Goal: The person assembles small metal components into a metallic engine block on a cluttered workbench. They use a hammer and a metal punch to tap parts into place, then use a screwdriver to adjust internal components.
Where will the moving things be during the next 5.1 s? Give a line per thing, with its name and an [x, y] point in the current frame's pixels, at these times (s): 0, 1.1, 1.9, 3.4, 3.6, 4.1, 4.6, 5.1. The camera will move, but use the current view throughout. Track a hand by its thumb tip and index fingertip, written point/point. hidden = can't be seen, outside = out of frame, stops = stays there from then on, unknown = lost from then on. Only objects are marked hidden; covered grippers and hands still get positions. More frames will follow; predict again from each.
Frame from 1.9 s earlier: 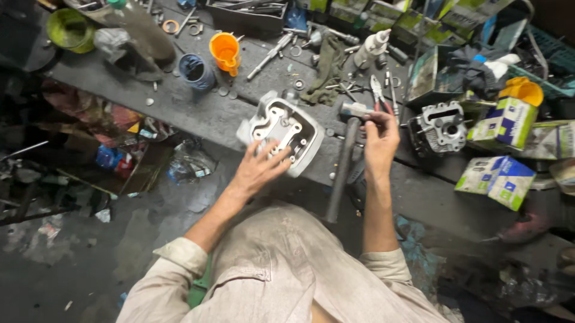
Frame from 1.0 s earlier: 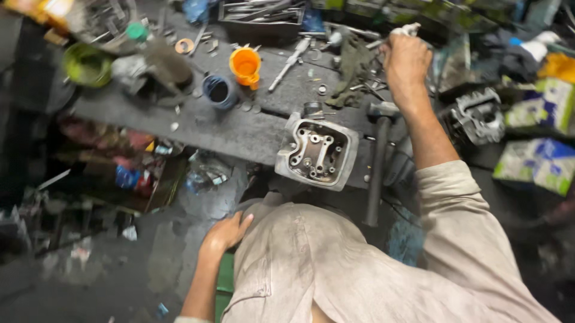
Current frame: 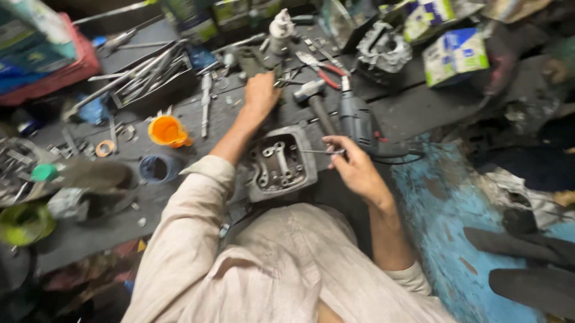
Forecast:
thin metal rod tool: [322, 152] [293, 148] [291, 156] [245, 170] [244, 171] [238, 171] [243, 136] [258, 102]
small metal valve guide: hidden [269, 143] [270, 163] [228, 166] [226, 170] [221, 167] [215, 145] [235, 160]
left hand: [284, 85]/[274, 78] [272, 147]/[273, 138] [281, 163]/[287, 150] [231, 162]/[223, 163] [230, 167]/[219, 169] [229, 167]/[219, 165] [198, 160]/[218, 130] [186, 222]/[185, 217]
right hand: [332, 157]/[324, 141] [321, 148]/[313, 156] [301, 150]/[299, 162] [270, 180]/[256, 181] [264, 180]/[254, 183] [259, 175]/[247, 179] [244, 142]/[246, 119] [255, 106]/[250, 100]

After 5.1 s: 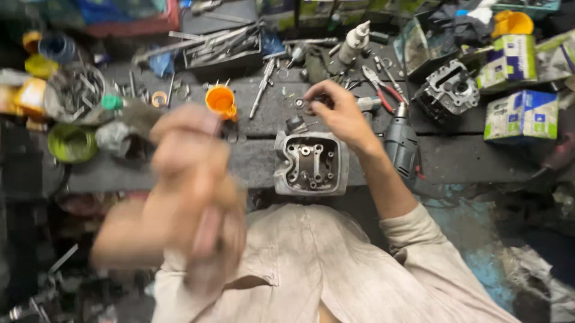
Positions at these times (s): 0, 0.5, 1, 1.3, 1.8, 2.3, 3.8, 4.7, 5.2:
thin metal rod tool: [314, 100] [311, 157] [314, 164] [318, 168] [315, 180] [293, 169] [293, 158] [280, 155] [378, 147]
small metal valve guide: [279, 147] [284, 161] [285, 162] [288, 168] [293, 183] [276, 158] [271, 145] [264, 144] [301, 148]
left hand: [241, 184]/[239, 180] [291, 165]/[291, 153] [296, 166]/[295, 154] [296, 172]/[297, 159] [293, 183]/[303, 172] [284, 163]/[282, 157] [279, 143]/[287, 140] [270, 146]/[273, 146] [297, 150]/[297, 141]
right hand: [311, 102]/[308, 96] [336, 150]/[336, 166] [337, 159]/[339, 174] [338, 166]/[342, 179] [331, 184]/[329, 189] [314, 183]/[303, 186] [312, 170]/[303, 173] [307, 179]/[293, 173] [385, 161]/[379, 165]

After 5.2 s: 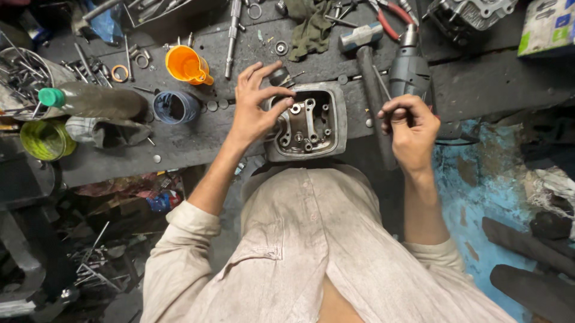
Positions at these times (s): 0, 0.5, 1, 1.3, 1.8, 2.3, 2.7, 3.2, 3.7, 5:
thin metal rod tool: [383, 86] [374, 99] [365, 92] [363, 90] hidden hidden hidden hidden hidden hidden
small metal valve guide: [293, 100] [296, 106] [298, 104] [296, 102] [278, 92] [277, 104] [296, 100] [298, 105] stops
left hand: [289, 103]/[287, 93] [293, 111]/[293, 102] [293, 109]/[294, 100] [293, 103]/[294, 94] [274, 95]/[275, 83] [280, 108]/[278, 96] [298, 102]/[297, 93] [297, 108]/[297, 99] [274, 95]/[279, 83] [296, 112]/[296, 97]
right hand: [392, 103]/[385, 108] [385, 116]/[378, 119] [377, 111]/[369, 112] [375, 108]/[368, 109] [374, 49]/[371, 40] unknown

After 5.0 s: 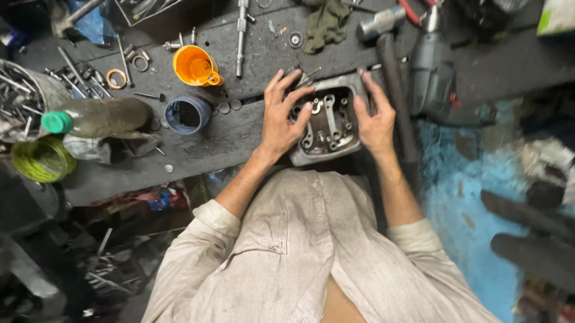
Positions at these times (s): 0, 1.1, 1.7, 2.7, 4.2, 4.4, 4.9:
black-handled hammer: [395, 83] [395, 83] [395, 83] [433, 79] [453, 103] [474, 97] [452, 103]
knurled steel punch: [242, 32] [283, 24] [313, 53] stops
left hand: [308, 105]/[308, 89] [274, 39]/[290, 25] [311, 60]/[322, 48] [335, 45]/[318, 67] [335, 51]/[319, 70] [334, 54]/[316, 72] [336, 57]/[319, 74]
right hand: [356, 98]/[364, 75] [347, 95]/[346, 82] [345, 93]/[345, 80] [419, 14]/[404, 18] [361, 23]/[348, 38] [388, 2]/[365, 20] [370, 18]/[358, 44]

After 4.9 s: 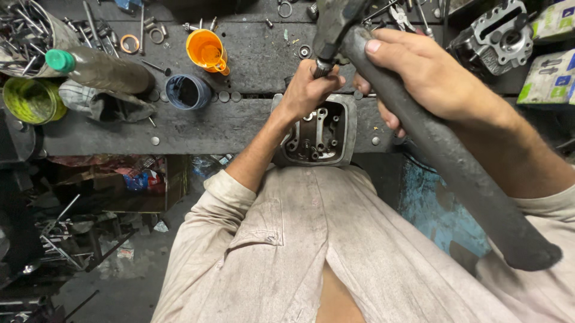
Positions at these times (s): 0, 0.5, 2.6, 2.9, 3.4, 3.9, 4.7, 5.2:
black-handled hammer: [420, 126] [431, 107] [484, 60] [429, 150] [466, 88] [512, 102] [496, 93] [415, 145]
right hand: [372, 45]/[359, 67] [414, 15]/[393, 42] outside/[462, 1] [378, 65]/[365, 85] [442, 10]/[408, 20] [523, 20]/[468, 54] [498, 22]/[455, 45] [365, 55]/[357, 84]

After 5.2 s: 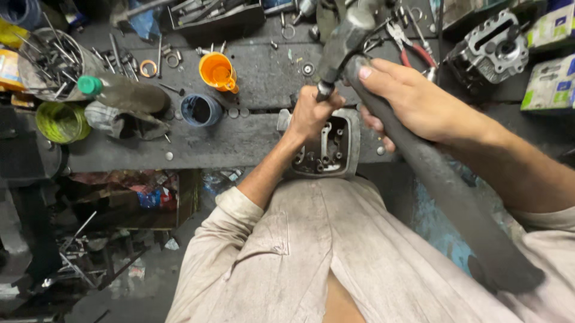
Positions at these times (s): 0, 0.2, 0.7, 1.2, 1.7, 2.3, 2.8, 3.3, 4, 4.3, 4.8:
black-handled hammer: [415, 153] [435, 123] [417, 156] [469, 50] [437, 133] [422, 150] [460, 75] [463, 102] [436, 131] [455, 75] [416, 153]
right hand: [363, 71]/[357, 98] [426, 50]/[407, 72] [359, 90]/[351, 108] outside/[466, 3] [417, 54]/[396, 76] [369, 77]/[358, 105] [475, 19]/[434, 42] [450, 42]/[420, 67] [411, 60]/[392, 91] [481, 26]/[435, 59] [369, 80]/[361, 111]

